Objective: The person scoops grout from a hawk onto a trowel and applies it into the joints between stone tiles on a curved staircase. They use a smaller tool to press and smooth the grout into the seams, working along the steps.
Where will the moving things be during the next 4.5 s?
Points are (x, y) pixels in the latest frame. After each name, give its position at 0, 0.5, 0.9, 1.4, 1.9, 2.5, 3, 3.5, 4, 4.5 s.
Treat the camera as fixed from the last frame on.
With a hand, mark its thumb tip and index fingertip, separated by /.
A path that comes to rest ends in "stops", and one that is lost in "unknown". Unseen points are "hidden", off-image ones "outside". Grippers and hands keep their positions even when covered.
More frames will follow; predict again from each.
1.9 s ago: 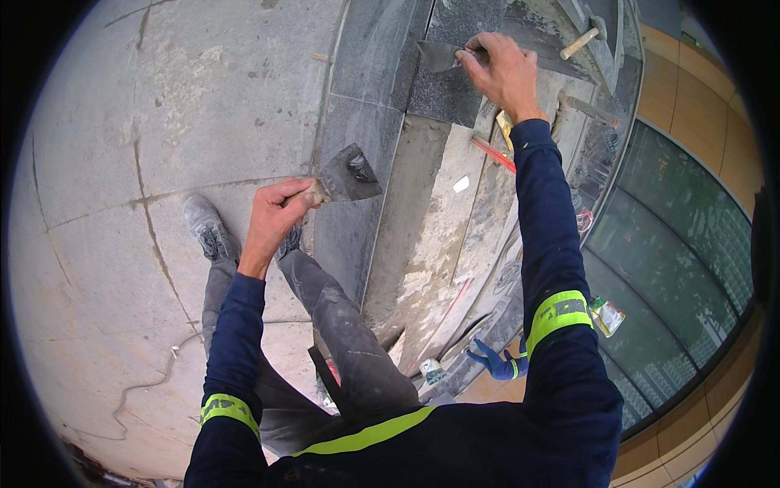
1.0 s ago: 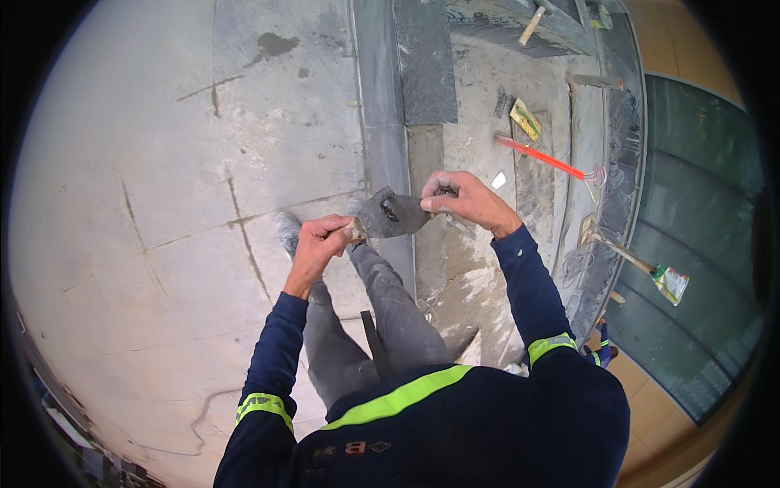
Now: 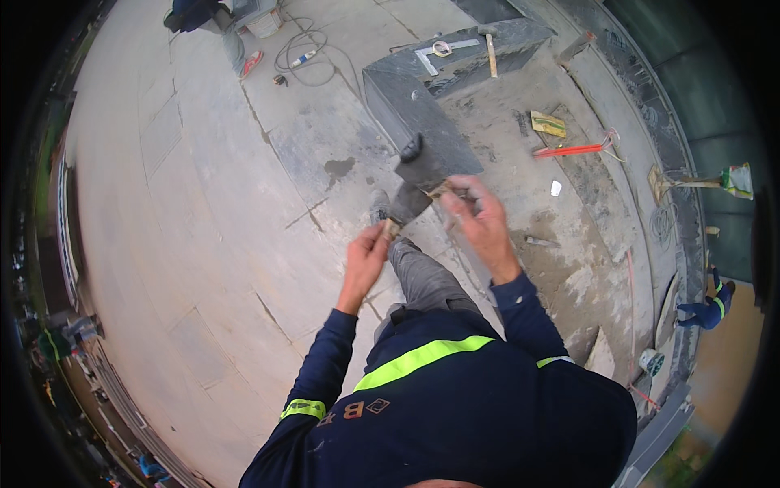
wide putty knife with wooden handle: (400, 215) (320, 91) (277, 40) (264, 13) (292, 13) (323, 39) (312, 65) (302, 67) (305, 63) (296, 60)
narrower putty knife with dark handle: (431, 185) (366, 51) (315, 12) (306, 52) (310, 60) (337, 70) (310, 82) (300, 83) (345, 88) (367, 85)
left hand: (387, 236)/(390, 222) (303, 93)/(320, 92) (262, 45)/(274, 43) (251, 16)/(261, 17) (283, 9)/(291, 13) (319, 34)/(322, 39) (308, 59)/(314, 61) (297, 62)/(304, 62) (299, 58)/(305, 57) (290, 56)/(296, 54)
right hand: (446, 197)/(442, 186) (380, 61)/(372, 43) (323, 20)/(319, 7) (298, 57)/(311, 53) (302, 60)/(313, 66) (327, 68)/(337, 74) (304, 93)/(311, 82) (297, 96)/(298, 83) (340, 87)/(348, 89) (362, 83)/(369, 87)

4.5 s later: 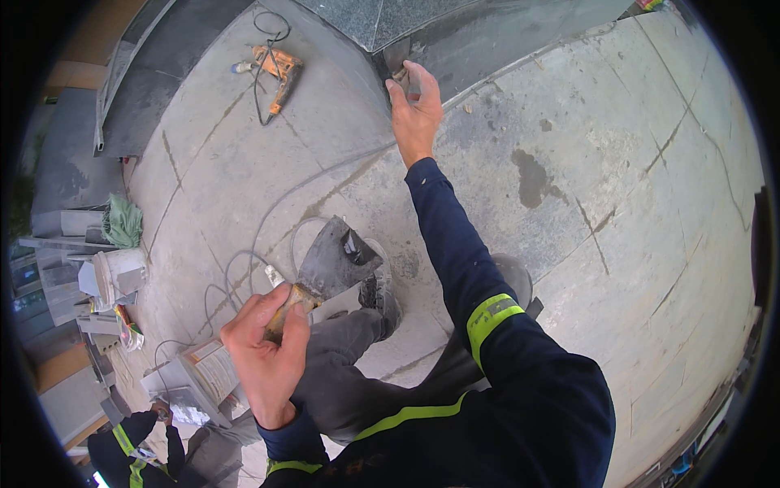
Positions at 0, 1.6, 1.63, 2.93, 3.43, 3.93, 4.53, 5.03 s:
wide putty knife with wooden handle: (314, 281) (279, 199) (281, 195) (313, 263) (311, 259) stops
narrower putty knife with dark handle: (399, 70) (395, 141) (393, 145) (384, 80) (399, 71) (388, 89) (387, 70) (402, 71)
left hand: (294, 309)/(286, 285) (260, 234)/(249, 215) (262, 230)/(251, 211) (292, 292)/(281, 268) (292, 289)/(281, 265) stops
right hand: (390, 84)/(406, 64) (434, 165)/(415, 136) (434, 166)/(412, 139) (373, 96)/(385, 77) (392, 98)/(403, 74) (392, 109)/(396, 85) (376, 91)/(389, 70) (393, 100)/(405, 73)

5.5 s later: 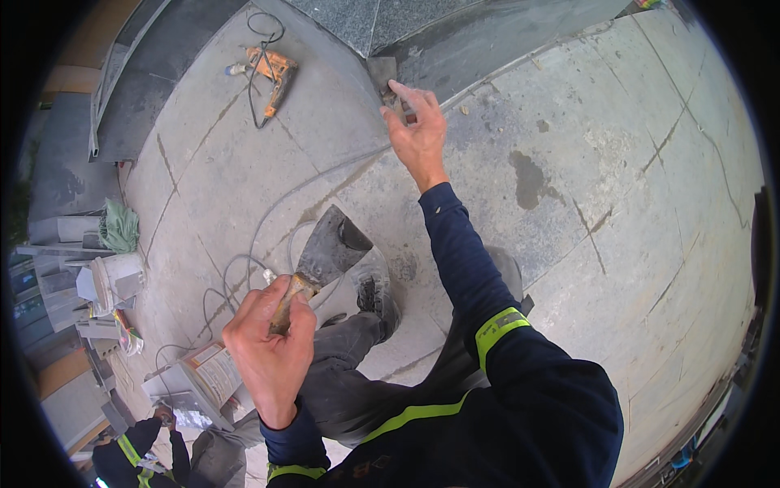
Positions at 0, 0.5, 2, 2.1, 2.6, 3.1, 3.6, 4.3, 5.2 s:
wide putty knife with wooden handle: (311, 271) (303, 252) (314, 249) (308, 253) (306, 252) (314, 239) (311, 241) (323, 223) (312, 220)
narrower putty knife with dark handle: (388, 88) (385, 131) (419, 68) (418, 62) (409, 61) (425, 57) (403, 78) (400, 176) (449, 91)
left hand: (294, 300)/(283, 278) (285, 275)/(283, 258) (294, 275)/(286, 253) (291, 277)/(283, 257) (289, 275)/(283, 255) (294, 265)/(286, 246) (291, 268)/(283, 250) (302, 251)/(307, 236) (295, 249)/(284, 227)
right hand: (386, 112)/(392, 83) (397, 160)/(389, 129) (417, 87)/(431, 63) (415, 82)/(428, 59) (404, 79)/(414, 58) (418, 84)/(428, 58) (403, 102)/(407, 72) (424, 190)/(403, 165) (450, 113)/(451, 82)

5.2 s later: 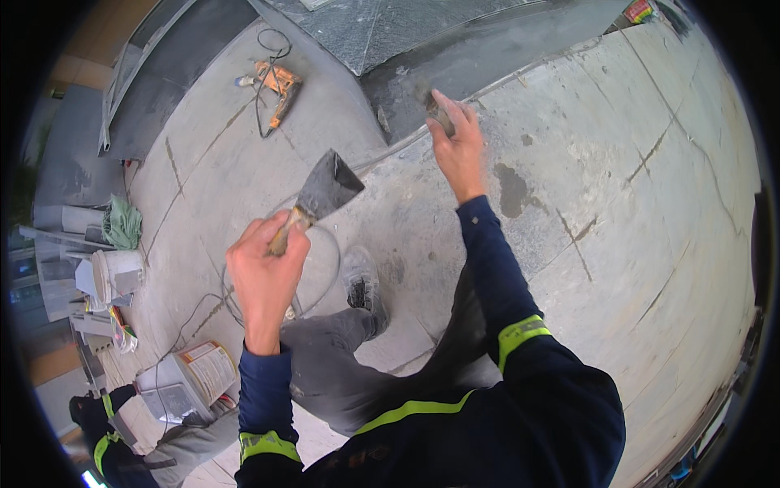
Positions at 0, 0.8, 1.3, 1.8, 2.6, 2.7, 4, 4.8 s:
wide putty knife with wooden handle: (308, 207) (305, 234) (310, 224) (310, 224) (309, 226) (309, 226) outside hidden
narrower putty knife with dark handle: (430, 105) (396, 87) (408, 78) (392, 92) (379, 108) (379, 109) outside hidden
left hand: (293, 231)/(285, 212) (286, 256)/(283, 239) (292, 246)/(285, 230) (291, 246)/(286, 228) (290, 249)/(283, 234) (291, 246)/(284, 231) (201, 3)/(216, 0) unknown
right hand: (431, 124)/(432, 97) (389, 103)/(398, 81) (402, 99)/(411, 73) (389, 114)/(396, 86) (383, 129)/(386, 102) (383, 132)/(383, 104) outside unknown

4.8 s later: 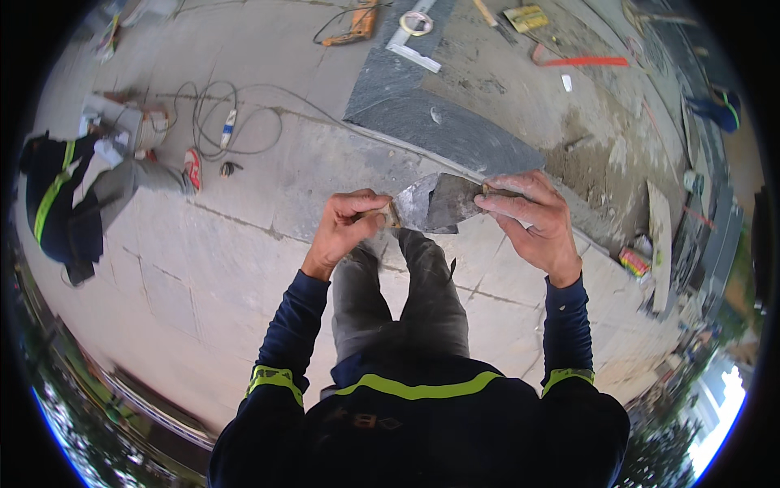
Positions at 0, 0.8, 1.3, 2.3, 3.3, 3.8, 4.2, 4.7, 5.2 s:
narrower putty knife with dark handle: (473, 198) (383, 110) (373, 109) (359, 97) (400, 160) (359, 88) (358, 94) (365, 85) (401, 175)
left hand: (380, 221)/(392, 204) (396, 216)/(394, 210) (396, 216)/(393, 210) (391, 219)/(388, 213) (396, 214)/(395, 205) (394, 216)/(392, 206) stops
right hand: (499, 214)/(481, 201) (392, 108)/(381, 101) (375, 105)/(365, 100) (361, 95)/(351, 89) (402, 159)/(396, 156) (366, 93)/(362, 81) (361, 96)/(358, 82) (367, 88)/(370, 75) (401, 174)/(399, 169)

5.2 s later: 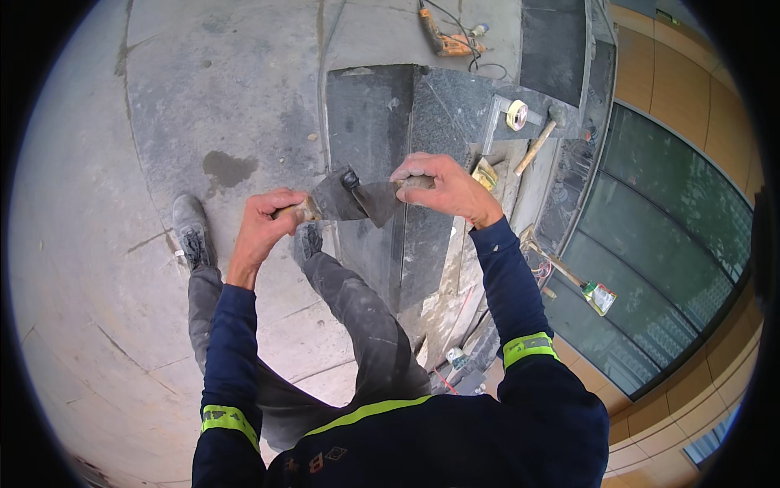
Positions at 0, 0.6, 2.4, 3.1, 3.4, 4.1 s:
wide putty knife with wooden handle: (317, 205) (310, 200) (322, 263) (372, 329) (296, 118) hidden
narrower putty knife with dark handle: (394, 194) (447, 110) (452, 240) (578, 387) (649, 303) (514, 75)
left hand: (298, 216)/(309, 200) (291, 214)/(299, 199) (294, 289)/(307, 254) (295, 383)/(333, 323) (173, 81)/(275, 66) unknown
right hand: (403, 196)/(396, 185) (457, 115)/(462, 105) (454, 257)/(448, 241) (567, 452)/(527, 398) (616, 350)/(663, 301) (509, 135)/(556, 103)

